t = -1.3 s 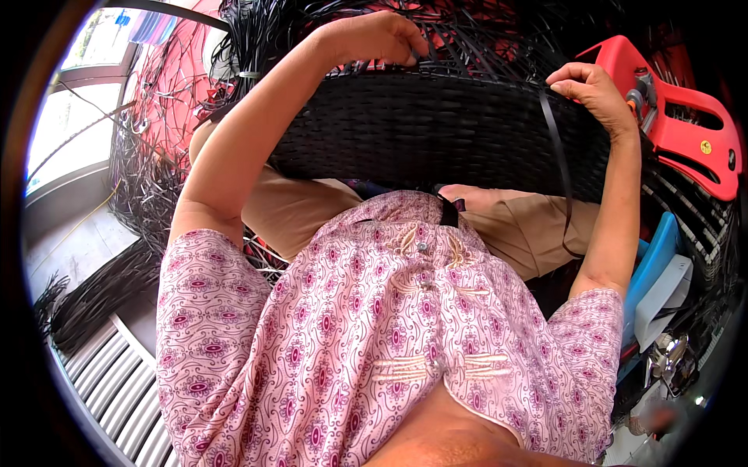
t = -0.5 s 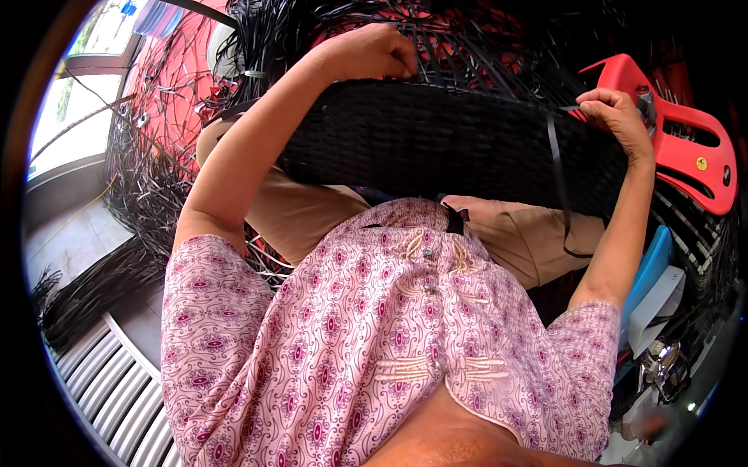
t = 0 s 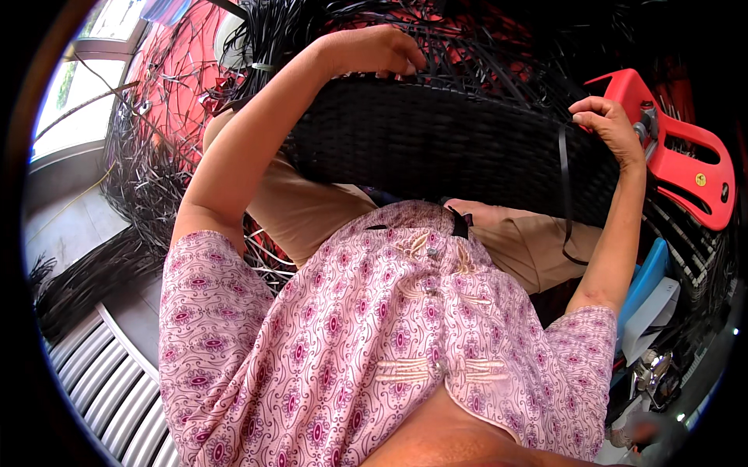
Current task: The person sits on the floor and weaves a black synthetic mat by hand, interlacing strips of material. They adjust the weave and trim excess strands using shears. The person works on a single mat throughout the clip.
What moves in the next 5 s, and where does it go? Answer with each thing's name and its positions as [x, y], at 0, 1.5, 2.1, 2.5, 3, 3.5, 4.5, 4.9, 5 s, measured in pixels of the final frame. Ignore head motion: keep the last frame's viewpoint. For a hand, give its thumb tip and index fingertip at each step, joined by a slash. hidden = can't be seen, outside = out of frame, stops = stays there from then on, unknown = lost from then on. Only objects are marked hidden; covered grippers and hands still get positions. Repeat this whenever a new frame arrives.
black woven panel on metal frame: [456, 138] [445, 134] [437, 130] [436, 131] [435, 129] [427, 131] stops
long black weaving strip: [562, 131] [549, 129] [546, 127] [543, 129] [537, 127] stops
left hand: [413, 71]/[418, 69] [390, 72]/[396, 71] [372, 60]/[380, 54] [359, 68]/[361, 70] [351, 61]/[352, 63] [340, 59]/[348, 54] [319, 62]/[323, 64] stops
right hand: [576, 117]/[572, 111] [598, 127]/[594, 123] [591, 126]/[586, 114] [602, 131]/[597, 119] [598, 127]/[594, 116] [597, 128]/[593, 121] [591, 124]/[588, 124] stops

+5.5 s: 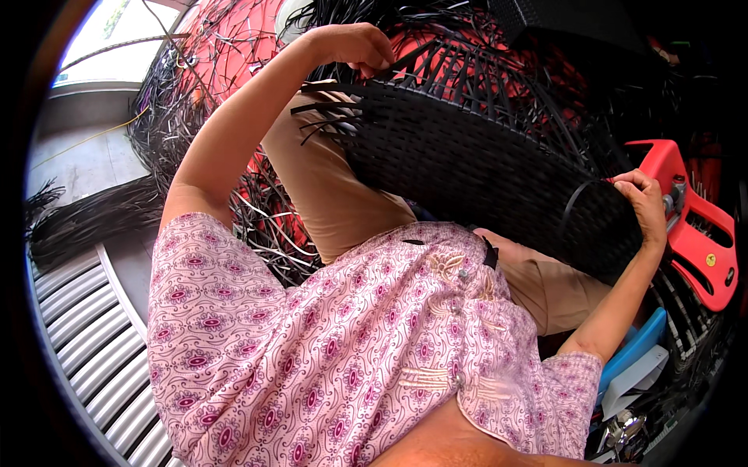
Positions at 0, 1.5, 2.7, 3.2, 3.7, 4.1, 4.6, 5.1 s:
black woven panel on metal frame: [482, 161] [484, 160] [531, 199] [517, 180] [511, 180] [488, 171] [495, 171] [483, 120]
long black weaving strip: [581, 187] [404, 88] [551, 145] [528, 129] [463, 99] [361, 63] [319, 68] [361, 40]
left hand: [381, 66]/[390, 65] [163, 102]/[159, 95] [363, 44]/[361, 51] [299, 40]/[301, 42] [205, 60]/[208, 57] [174, 80]/[172, 80] [168, 88]/[168, 87] [210, 80]/[217, 78]
right hand: [620, 185]/[617, 184] [631, 190]/[629, 172] [688, 220]/[692, 206] [683, 204]/[684, 192] [630, 189]/[641, 173] [603, 186]/[616, 179] [374, 96]/[411, 71] [423, 15]/[461, 5]

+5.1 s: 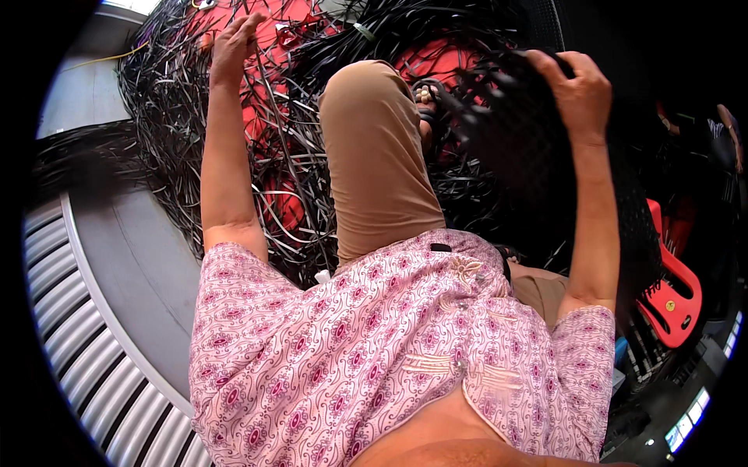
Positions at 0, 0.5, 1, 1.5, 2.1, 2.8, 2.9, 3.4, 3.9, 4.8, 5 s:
black woven panel on metal frame: [549, 163] [644, 188] [632, 213] [626, 209] [580, 134] [529, 161] [547, 176] [571, 216] [566, 215] [568, 213] [564, 209]
long black weaving strip: [425, 36] [487, 31] [547, 34] [524, 5] hidden hidden hidden hidden hidden hidden hidden
left hand: [255, 20]/[263, 21] outside [477, 3]/[482, 5] outside outside outside outside [418, 9]/[418, 11] [418, 8]/[418, 5] stops

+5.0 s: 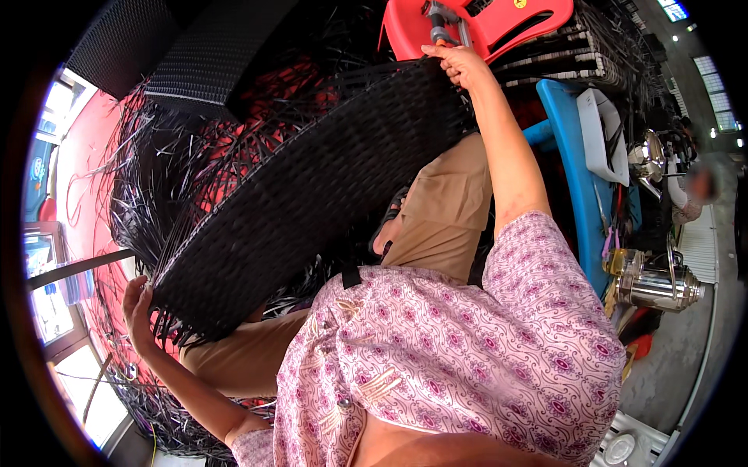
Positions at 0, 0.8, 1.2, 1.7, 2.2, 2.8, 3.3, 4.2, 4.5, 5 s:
black woven panel on metal frame: [313, 189] [271, 229] [281, 220] [282, 218] [283, 213] [273, 201] [278, 215] [219, 256] [192, 264] [259, 210]
left hand: [146, 290]/[145, 281] [151, 289]/[154, 282] [151, 284]/[153, 277] [151, 285]/[154, 279] [169, 248]/[163, 259] [288, 110]/[281, 99] [404, 122]/[382, 108] [75, 304]/[78, 297] [71, 288]/[62, 266] [381, 87]/[358, 73]
right hand: [423, 45]/[431, 52] [465, 35]/[464, 43] [486, 39]/[473, 42] [488, 38]/[471, 40] [449, 34]/[436, 41] [422, 81]/[406, 81] [418, 99]/[400, 99] [301, 101]/[298, 104] [315, 91]/[313, 102] [458, 52]/[452, 44]

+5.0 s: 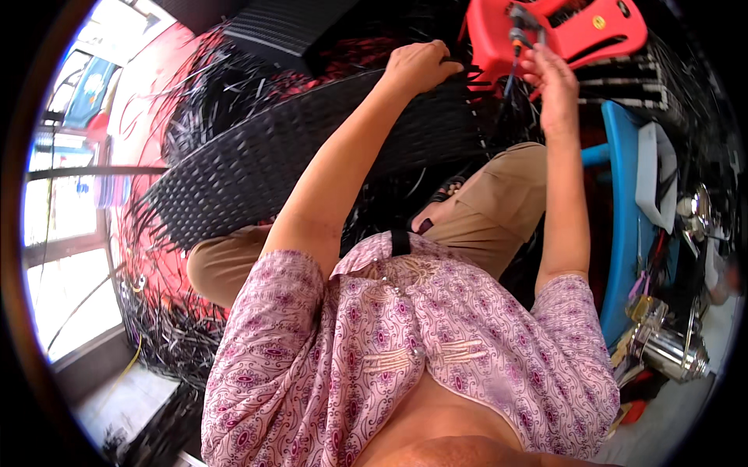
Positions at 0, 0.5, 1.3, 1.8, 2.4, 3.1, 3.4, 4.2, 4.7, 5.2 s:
black woven panel on metal frame: [316, 146] [353, 146] [335, 155] [356, 128] [388, 137] [400, 135] [403, 134] [422, 125] [431, 119] [432, 117]
left hand: [459, 67]/[440, 50] [427, 95]/[424, 73] [376, 122]/[358, 84] [413, 86]/[385, 58] [458, 86]/[452, 64] [457, 90]/[457, 68] [452, 72]/[458, 67] [462, 80]/[469, 75] [462, 79]/[471, 81] [468, 80]/[475, 83]
right hand: [536, 54]/[533, 47] [449, 94]/[453, 73] [447, 97]/[460, 74] [492, 63]/[491, 51] [499, 92]/[498, 62] [499, 95]/[502, 74] [478, 80]/[485, 61] [473, 97]/[494, 63] [486, 95]/[523, 66] [490, 92]/[517, 65]

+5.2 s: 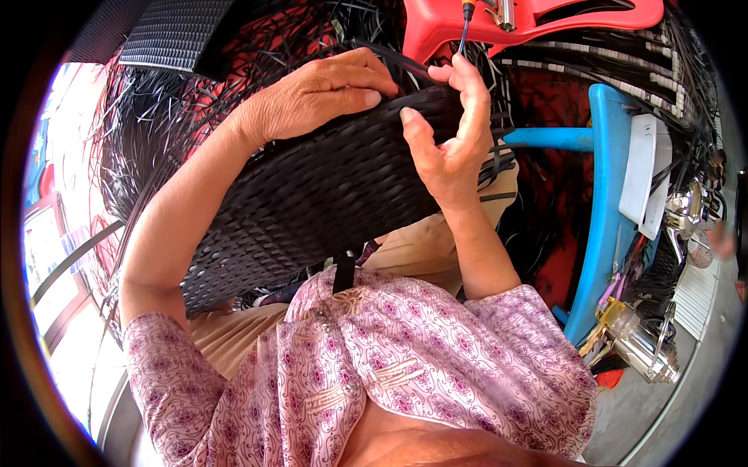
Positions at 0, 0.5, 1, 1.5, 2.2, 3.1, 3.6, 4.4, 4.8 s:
black woven panel on metal frame: [321, 187] [313, 198] [295, 204] [280, 209] [221, 183] [225, 79] [231, 69] stops
left hand: [371, 101]/[386, 95] [372, 109]/[390, 97] [370, 92]/[389, 91] [323, 82]/[336, 65] [258, 52]/[238, 50] outside stops
right hand: [410, 114]/[455, 60] [411, 111]/[446, 63] [409, 105]/[421, 69] [411, 105]/[419, 80] [371, 116]/[410, 66] [445, 166]/[470, 155] [457, 169]/[489, 154] [466, 174]/[502, 157] [466, 173]/[502, 156]

